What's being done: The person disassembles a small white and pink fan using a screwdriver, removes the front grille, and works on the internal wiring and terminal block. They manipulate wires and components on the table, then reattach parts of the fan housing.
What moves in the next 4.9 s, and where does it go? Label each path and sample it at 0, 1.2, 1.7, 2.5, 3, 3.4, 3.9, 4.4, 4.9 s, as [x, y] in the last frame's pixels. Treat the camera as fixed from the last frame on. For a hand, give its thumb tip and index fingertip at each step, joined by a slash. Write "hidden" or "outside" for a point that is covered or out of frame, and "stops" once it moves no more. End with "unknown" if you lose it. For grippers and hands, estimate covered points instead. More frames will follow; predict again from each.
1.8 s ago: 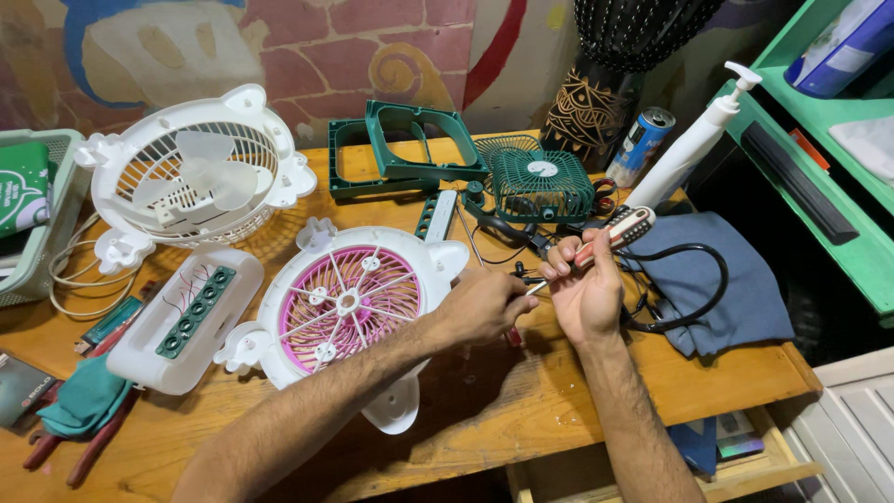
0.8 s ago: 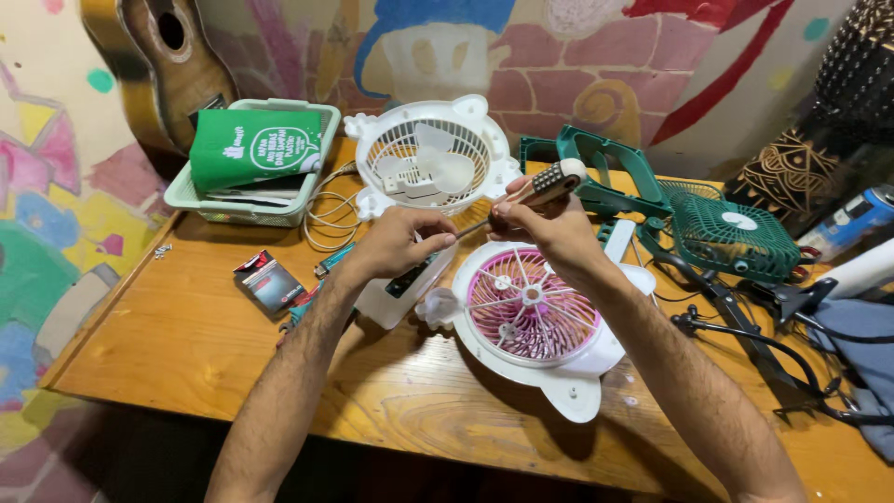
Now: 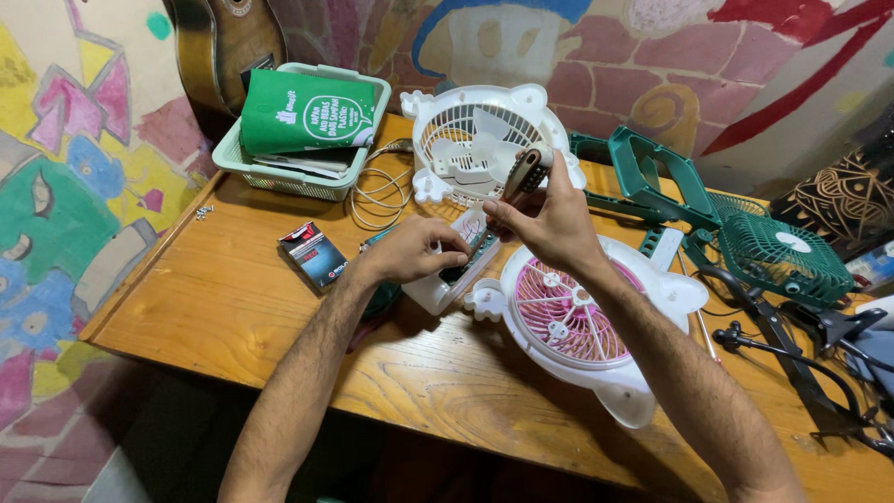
screwdriver with stars-and-stripes handle: [514, 189] [481, 195] [478, 203] [478, 203] [491, 205] [492, 205] [511, 205] [525, 216] [543, 202]
left hand: [463, 263]/[466, 253] [457, 272]/[464, 256] [458, 277]/[459, 263] [464, 279]/[454, 265] [453, 284]/[458, 265] [456, 281]/[459, 265] [452, 282]/[458, 267] [453, 278]/[457, 267] [438, 259]/[437, 249]
right hand: [491, 204]/[521, 164] [480, 202]/[500, 146] [480, 198]/[496, 148] [476, 198]/[488, 152] [488, 213]/[492, 160] [487, 218]/[496, 152] [498, 214]/[511, 159] [527, 230]/[527, 178] [551, 202]/[573, 142]

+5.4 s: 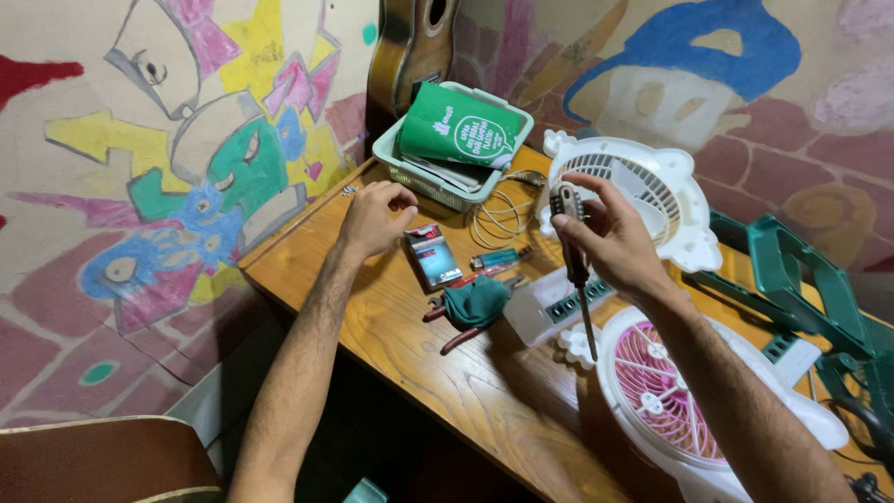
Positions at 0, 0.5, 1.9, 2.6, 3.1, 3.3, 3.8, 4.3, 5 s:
screwdriver with stars-and-stripes handle: [574, 251] [461, 218] [544, 195] [665, 230] [667, 235] [663, 240] [646, 242] [640, 245] [648, 233]
left hand: [414, 209]/[410, 205] [348, 196]/[345, 193] [506, 243]/[507, 227] [585, 295]/[594, 284] [581, 292]/[589, 286] [582, 292]/[589, 285] [582, 292]/[587, 287] [582, 294]/[586, 286] [599, 252]/[624, 235]
right hand: [558, 223]/[563, 182] [435, 201]/[436, 165] [539, 173]/[544, 130] [671, 212]/[696, 168] [668, 223]/[701, 183] [662, 227]/[695, 188] [624, 240]/[660, 209] [633, 256]/[632, 221] [652, 232]/[661, 182]

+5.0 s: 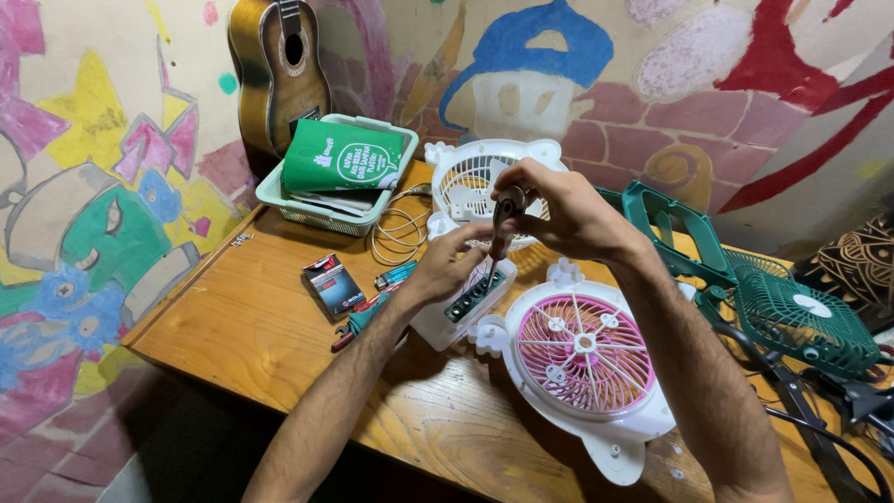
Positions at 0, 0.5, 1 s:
screwdriver with stars-and-stripes handle: [503, 228] [509, 262] [511, 260]
left hand: [482, 252]/[501, 232] [508, 264]/[510, 253] [509, 273]/[512, 246]
right hand: [506, 226]/[500, 181] [496, 233]/[485, 212] [495, 256]/[501, 226]

